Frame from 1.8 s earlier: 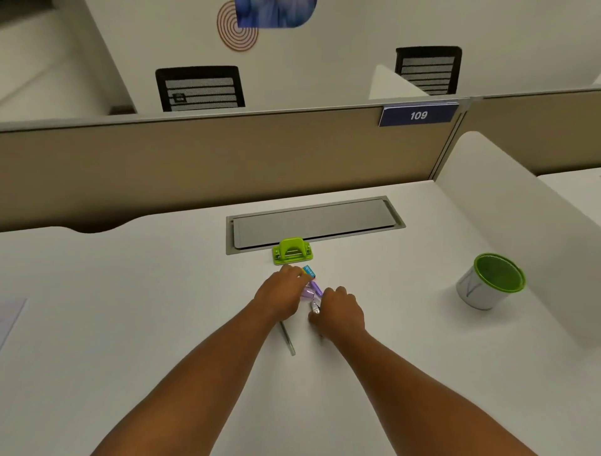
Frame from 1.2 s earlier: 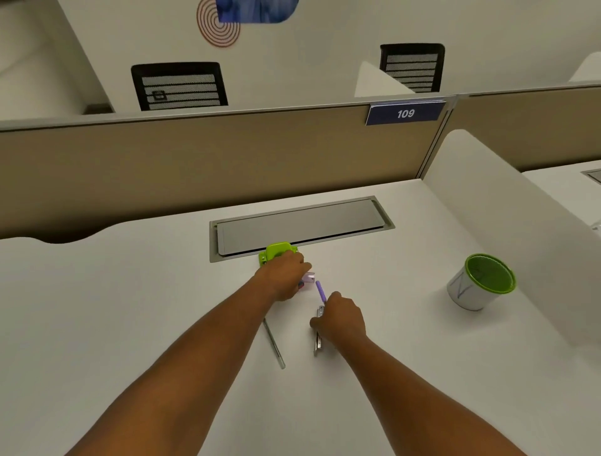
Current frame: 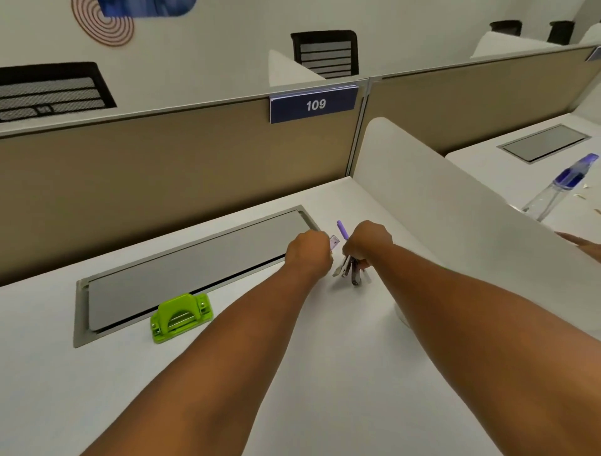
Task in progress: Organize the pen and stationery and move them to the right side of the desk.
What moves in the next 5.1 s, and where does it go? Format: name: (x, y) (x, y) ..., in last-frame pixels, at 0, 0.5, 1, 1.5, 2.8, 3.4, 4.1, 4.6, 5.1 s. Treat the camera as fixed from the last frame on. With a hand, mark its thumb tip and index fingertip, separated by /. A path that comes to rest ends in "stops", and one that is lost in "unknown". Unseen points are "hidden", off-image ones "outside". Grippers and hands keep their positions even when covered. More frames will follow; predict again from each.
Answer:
lilac glue stick: (333, 242) (340, 244) (331, 247) (323, 250) stops
purple pen: (344, 232) (349, 239) (350, 240) (351, 241) (366, 241) stops
green pen: outside outside hidden hidden hidden outside (330, 313) (356, 264) (362, 259)
left hand: (327, 251)/(322, 246) (335, 256)/(328, 252) (333, 258)/(318, 255) (323, 255)/(311, 241) (286, 256)/(283, 245) (146, 400)/(146, 378) (244, 370)/(245, 345) (289, 299)/(289, 280) (284, 301)/(284, 279)
right hand: (347, 252)/(355, 246) (351, 250)/(355, 251) (353, 239)/(358, 241) (356, 260)/(358, 254) (311, 264)/(316, 271) (153, 452)/(181, 428) (336, 310)/(341, 310) (364, 276)/(364, 266) (336, 271)/(341, 262)

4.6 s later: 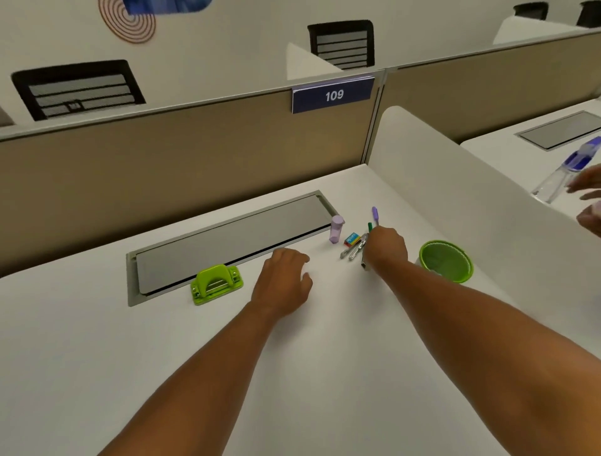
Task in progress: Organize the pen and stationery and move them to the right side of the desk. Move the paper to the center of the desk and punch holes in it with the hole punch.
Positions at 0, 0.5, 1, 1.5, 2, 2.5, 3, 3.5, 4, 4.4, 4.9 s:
left hand: (307, 271)/(307, 255) (303, 272)/(303, 254) (258, 295)/(254, 272) (104, 371)/(100, 341) outside outside outside outside outside outside outside
right hand: (375, 253)/(375, 245) (349, 247)/(355, 240) (270, 286)/(278, 270) (124, 361)/(139, 331) outside outside outside outside outside outside outside

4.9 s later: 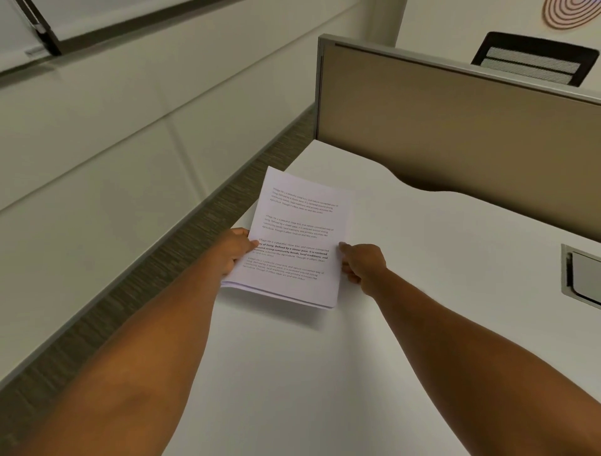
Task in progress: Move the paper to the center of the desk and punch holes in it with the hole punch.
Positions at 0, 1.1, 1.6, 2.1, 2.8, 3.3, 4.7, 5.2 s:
stack of printed paper: (295, 241) (451, 308) (560, 373) outside outside outside outside outside
left hand: (258, 243)/(258, 242) (415, 275)/(427, 276) (527, 322)/(535, 325) outside outside outside outside outside
right hand: (342, 246)/(344, 259) (536, 341)/(520, 341) outside outside outside outside outside outside

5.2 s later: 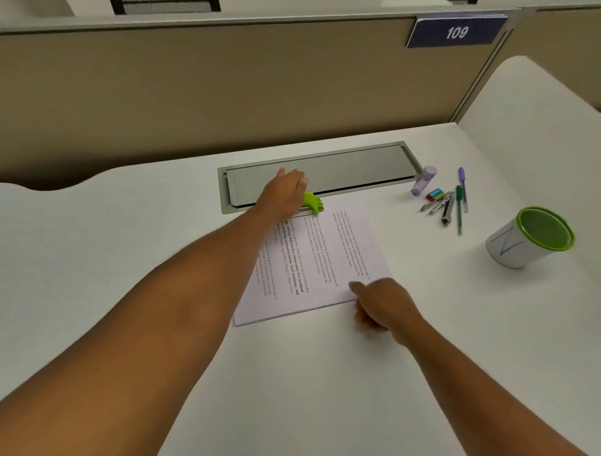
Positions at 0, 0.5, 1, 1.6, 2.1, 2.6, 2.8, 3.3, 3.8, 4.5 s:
green hole punch: (309, 203) (297, 204) (300, 209) (300, 211) (301, 213) (301, 212) (298, 208) stops
left hand: (302, 180)/(301, 175) (267, 224)/(263, 206) (280, 249)/(272, 217) (280, 252)/(271, 220) (280, 254)/(270, 222) (279, 253)/(270, 221) (278, 252)/(268, 220) (272, 228)/(263, 207) (275, 222)/(266, 205) (278, 236)/(270, 222)
right hand: (356, 286)/(357, 311) (308, 192)/(301, 185) (273, 176)/(279, 164) (274, 179)/(279, 168) (274, 185)/(277, 165) (271, 183)/(275, 166) (272, 171)/(280, 159) (329, 177)/(329, 177) (360, 227)/(374, 219) (370, 238)/(374, 242)

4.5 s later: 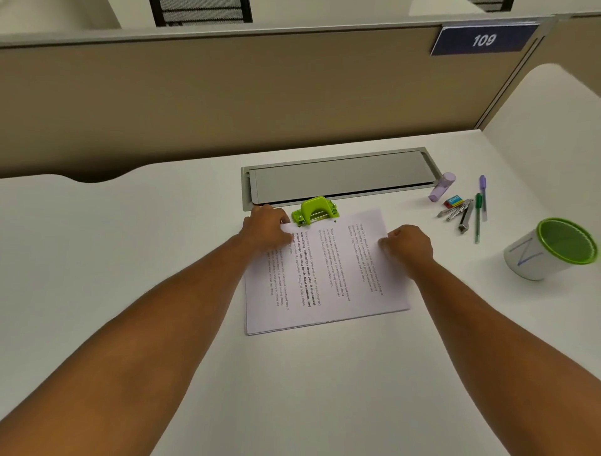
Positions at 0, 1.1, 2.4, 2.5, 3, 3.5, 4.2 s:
stack of printed paper: (324, 271) (330, 274) (319, 277) (318, 272) (324, 288) (325, 290) (320, 281)
left hand: (296, 235)/(288, 221) (316, 209)/(306, 186) (236, 258)/(240, 255) (233, 255)/(236, 251) (228, 274)/(232, 263) (235, 278)/(236, 267) (234, 279)/(238, 266)
right hand: (385, 241)/(389, 246) (387, 236)/(385, 239) (401, 237)/(396, 238) (411, 234)/(406, 235) (430, 267)/(425, 267) (428, 276)/(421, 272) (415, 278)/(406, 270)

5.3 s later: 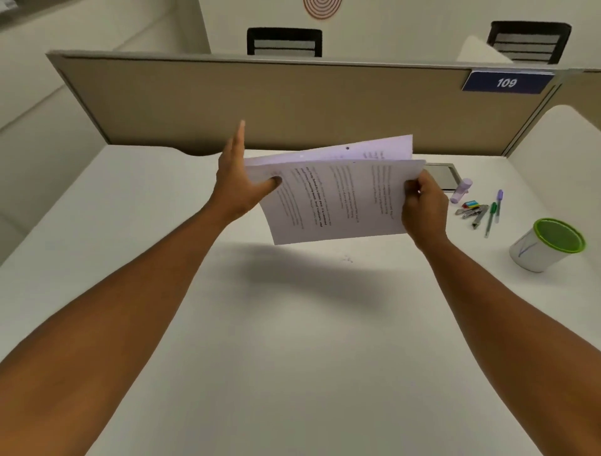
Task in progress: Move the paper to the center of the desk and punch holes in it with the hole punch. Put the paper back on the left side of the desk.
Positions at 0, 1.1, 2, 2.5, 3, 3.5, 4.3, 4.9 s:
stack of printed paper: (336, 196) (280, 160) (149, 222) (107, 188) (96, 191) (86, 235) stops
left hand: (284, 176)/(241, 123) (242, 168)/(245, 167) (102, 220)/(110, 217) (71, 210)/(66, 203) (41, 204)/(40, 203) (42, 228)/(44, 230) (31, 235)/(39, 237) (31, 237)/(41, 237)
right hand: (412, 182)/(404, 185) (343, 169)/(332, 177) (196, 216)/(194, 216) (151, 201)/(151, 196) (126, 204)/(131, 206) (117, 238)/(117, 241) (116, 241)/(122, 230) (116, 239)/(126, 224)

